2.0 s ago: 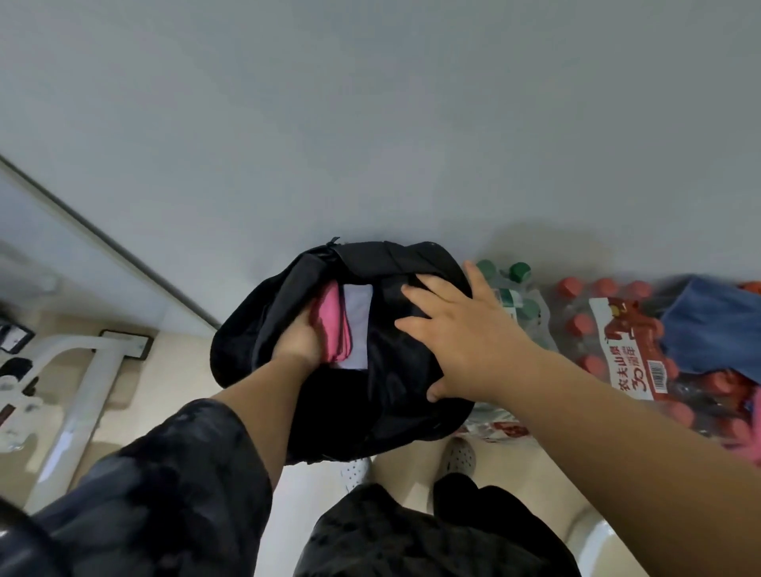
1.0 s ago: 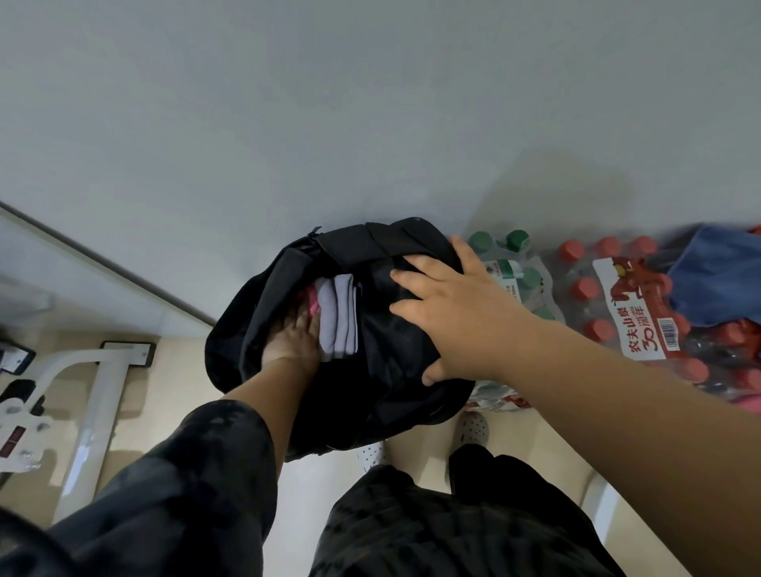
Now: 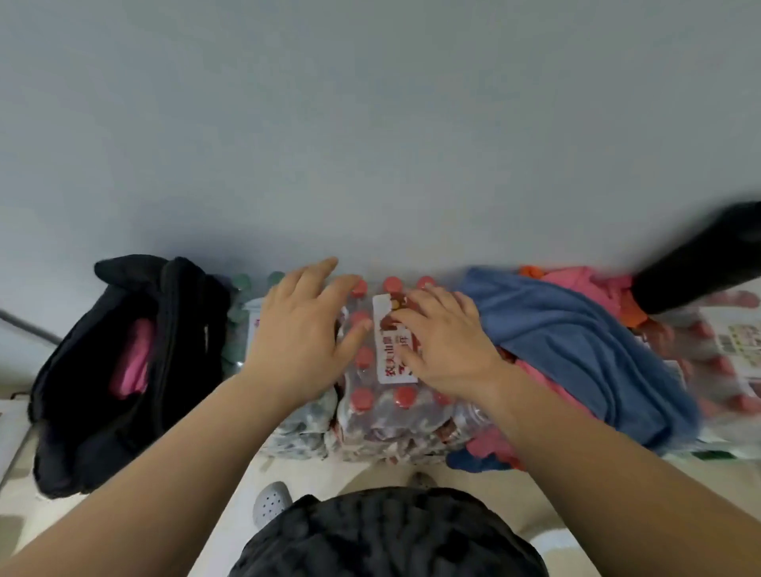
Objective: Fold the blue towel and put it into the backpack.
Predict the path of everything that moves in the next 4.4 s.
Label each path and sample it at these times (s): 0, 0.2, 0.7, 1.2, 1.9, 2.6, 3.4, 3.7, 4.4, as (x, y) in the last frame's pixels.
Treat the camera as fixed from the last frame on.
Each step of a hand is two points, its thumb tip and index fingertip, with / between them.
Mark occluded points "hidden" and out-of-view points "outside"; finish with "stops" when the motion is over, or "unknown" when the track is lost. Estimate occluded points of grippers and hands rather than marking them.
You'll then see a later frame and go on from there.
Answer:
blue towel: (577, 347) (577, 347) (520, 345) (529, 335) (455, 380) (396, 423) (446, 377) (425, 371) (428, 370)
left hand: (365, 320)/(352, 282) (464, 345)/(451, 307) (549, 385)/(535, 357) (582, 342)/(581, 349) (507, 410)/(531, 451) (265, 406)/(269, 426) (347, 271)/(345, 282) (398, 317)/(380, 291) (440, 335)/(411, 292)
right hand: (396, 348)/(393, 316) (496, 359)/(495, 324) (578, 404)/(580, 401) (614, 374)/(625, 381) (599, 449)/(584, 442) (577, 524)/(576, 520) (630, 275)/(628, 282) (536, 319)/(550, 284) (525, 336)/(542, 294)

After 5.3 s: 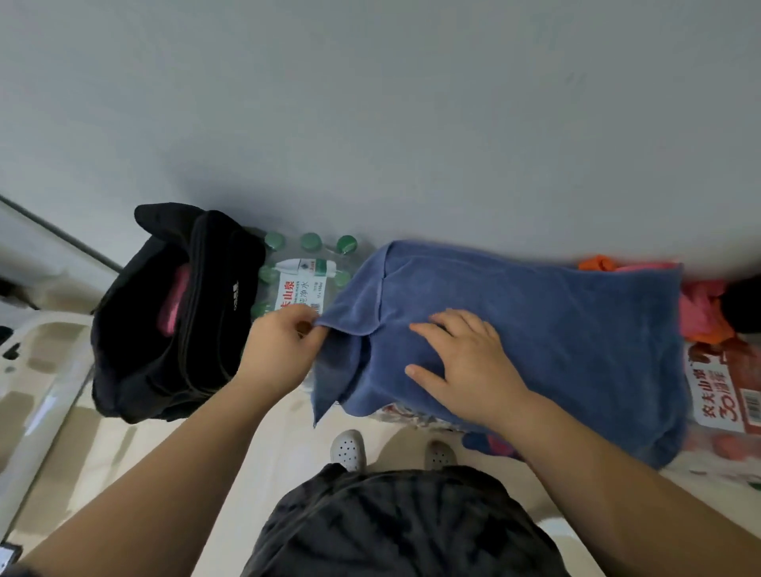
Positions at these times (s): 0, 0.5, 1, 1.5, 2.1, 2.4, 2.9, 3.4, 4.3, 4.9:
blue towel: (505, 339) (462, 344) (450, 329) (457, 318) (571, 360) (556, 356) (576, 357) (563, 352) (541, 351) (371, 308)
left hand: (324, 325)/(322, 334) (325, 317)/(319, 317) (288, 312)/(286, 316) (281, 346)/(283, 345) (553, 411)/(555, 395) (571, 430)/(563, 415) (639, 440)/(621, 421) (430, 384)/(418, 398) (398, 406)/(390, 396) (254, 372)/(274, 358)
right hand: (410, 365)/(411, 324) (341, 309)/(353, 291) (311, 253)/(314, 217) (318, 244)/(317, 201) (580, 251)/(558, 226) (591, 302)/(578, 280) (635, 292)/(618, 277) (477, 327)/(474, 296) (396, 292)/(422, 258) (253, 272)/(279, 241)

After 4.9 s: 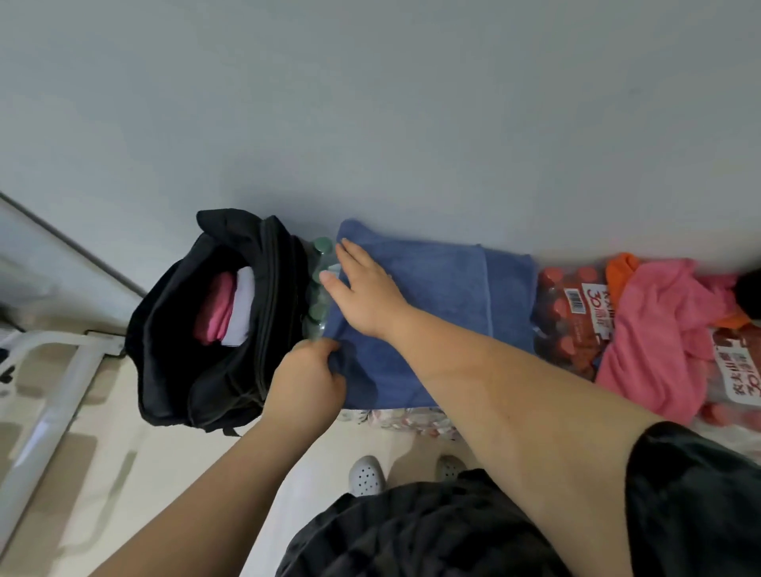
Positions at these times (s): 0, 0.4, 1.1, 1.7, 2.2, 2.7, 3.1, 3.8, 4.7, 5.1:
blue towel: (434, 303) (408, 319) (429, 313) (436, 317) (453, 316) (478, 314) (463, 313) (440, 339) (441, 349) (450, 349)
left hand: (325, 369)/(341, 355) (336, 357)/(350, 338) (483, 361)/(467, 374) (458, 380)/(456, 382) (526, 383)/(525, 381) (538, 376)/(538, 375) (495, 352)/(489, 355) (412, 401)/(393, 356) (374, 293)/(367, 287) (374, 294)/(376, 287)
right hand: (322, 272)/(337, 244) (389, 276)/(396, 252) (466, 295)/(459, 273) (473, 292)/(461, 265) (521, 294)/(505, 276) (548, 269)/(529, 247) (510, 315)/(502, 281) (478, 392)/(474, 341) (513, 307)/(516, 291) (534, 313)/(537, 305)

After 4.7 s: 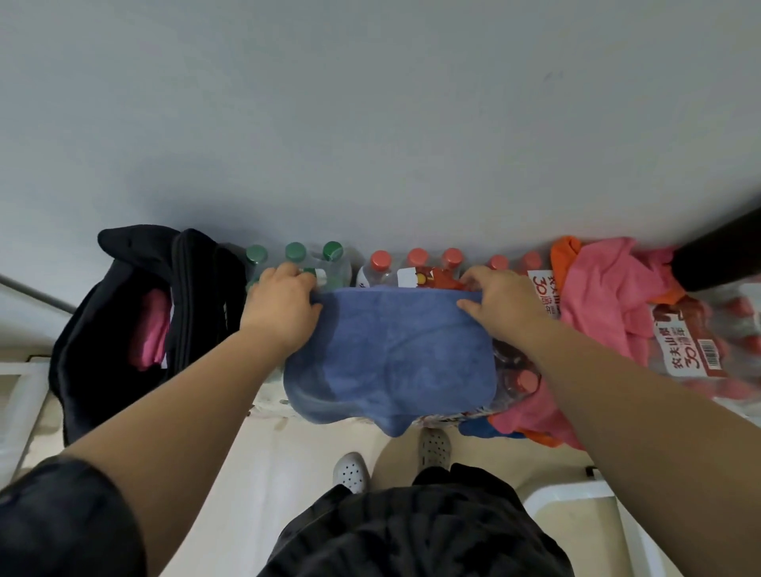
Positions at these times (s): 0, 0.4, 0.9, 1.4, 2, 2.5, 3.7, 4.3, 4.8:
blue towel: (390, 353) (394, 356) (386, 407) (372, 395) (381, 331) (377, 311) (371, 351) (375, 337) (365, 311)
left hand: (314, 302)/(307, 296) (309, 307)/(309, 300) (283, 382)/(280, 372) (280, 316)/(280, 316) (285, 257)/(293, 258) (276, 232)/(284, 225) (336, 349)/(317, 326) (358, 344)/(335, 290) (336, 317)/(311, 273)
right hand: (460, 302)/(463, 285) (478, 309)/(480, 301) (519, 386)/(512, 380) (496, 334)/(493, 336) (464, 257)/(465, 253) (471, 234)/(470, 231) (407, 334)/(414, 307) (384, 344)/(401, 293) (381, 314)/(396, 267)

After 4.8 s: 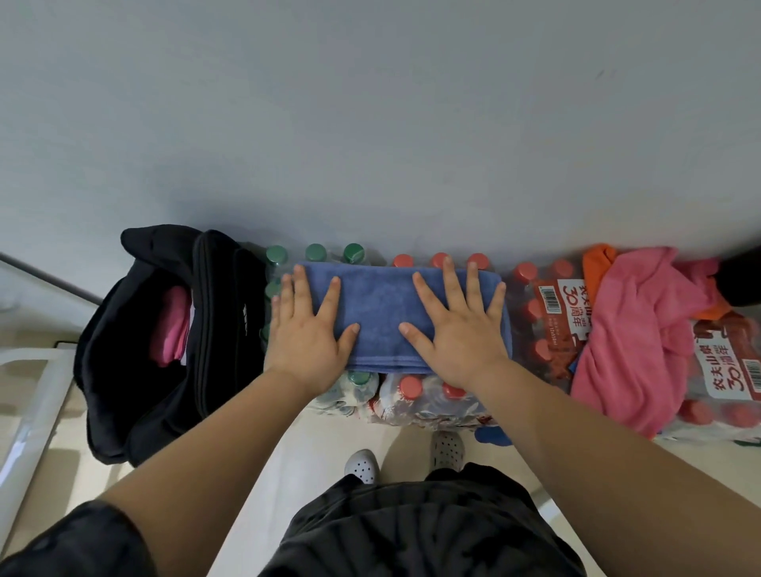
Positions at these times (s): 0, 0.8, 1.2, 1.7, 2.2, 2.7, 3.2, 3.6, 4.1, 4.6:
blue towel: (386, 318) (387, 320) (397, 321) (476, 310) (488, 311) (472, 318) (456, 322) (449, 329) (450, 335) (445, 292)
left hand: (357, 322)/(332, 276) (327, 323)/(331, 292) (338, 318)/(341, 271) (495, 323)/(510, 298) (492, 311)/(479, 263) (524, 331)/(489, 272) (445, 347)/(408, 287) (407, 297)/(413, 252) (431, 339)/(419, 277) (416, 276)/(407, 266)
right hand: (403, 322)/(419, 272) (382, 347)/(395, 294) (412, 349)/(413, 307) (519, 333)/(499, 313) (514, 335)/(494, 320) (524, 325)/(511, 292) (474, 308)/(454, 281) (480, 362)/(478, 314) (464, 335)/(451, 253) (458, 292)/(453, 231)

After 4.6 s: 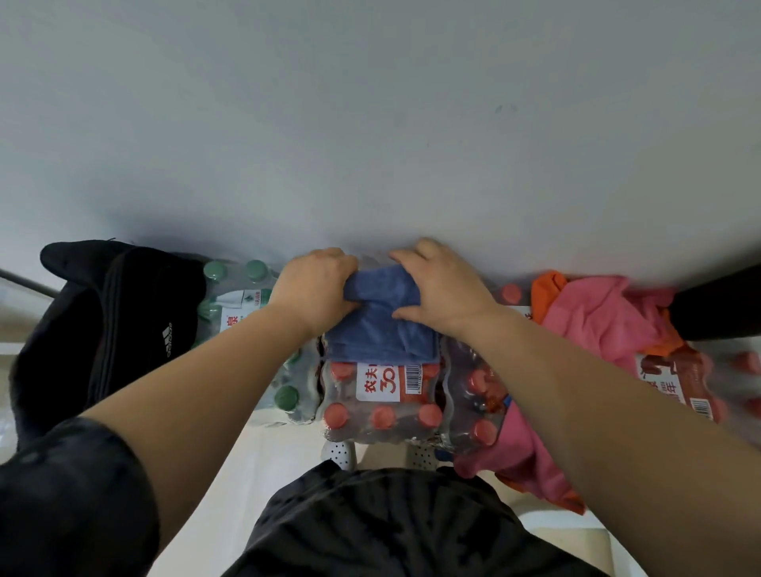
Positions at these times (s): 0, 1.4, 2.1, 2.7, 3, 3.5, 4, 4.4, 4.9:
blue towel: (380, 316) (391, 350) (348, 381) outside (40, 361) (116, 335) (143, 324) (125, 315) (126, 316)
black backpack: (105, 333) (105, 333) (105, 333) (126, 363) (139, 353) stops
left hand: (351, 299)/(340, 289) (387, 327)/(376, 290) (349, 384)/(351, 302) outside (37, 371)/(47, 338) (111, 338)/(114, 308) (151, 348)/(137, 301) (117, 336)/(112, 303) (138, 359)/(143, 316)
right hand: (394, 316)/(393, 253) (398, 339)/(401, 290) (361, 355)/(359, 288) (2, 380)/(35, 344) (82, 399)/(61, 307) (108, 413)/(81, 302) (92, 411)/(73, 299) (90, 410)/(80, 299) (84, 403)/(87, 296)

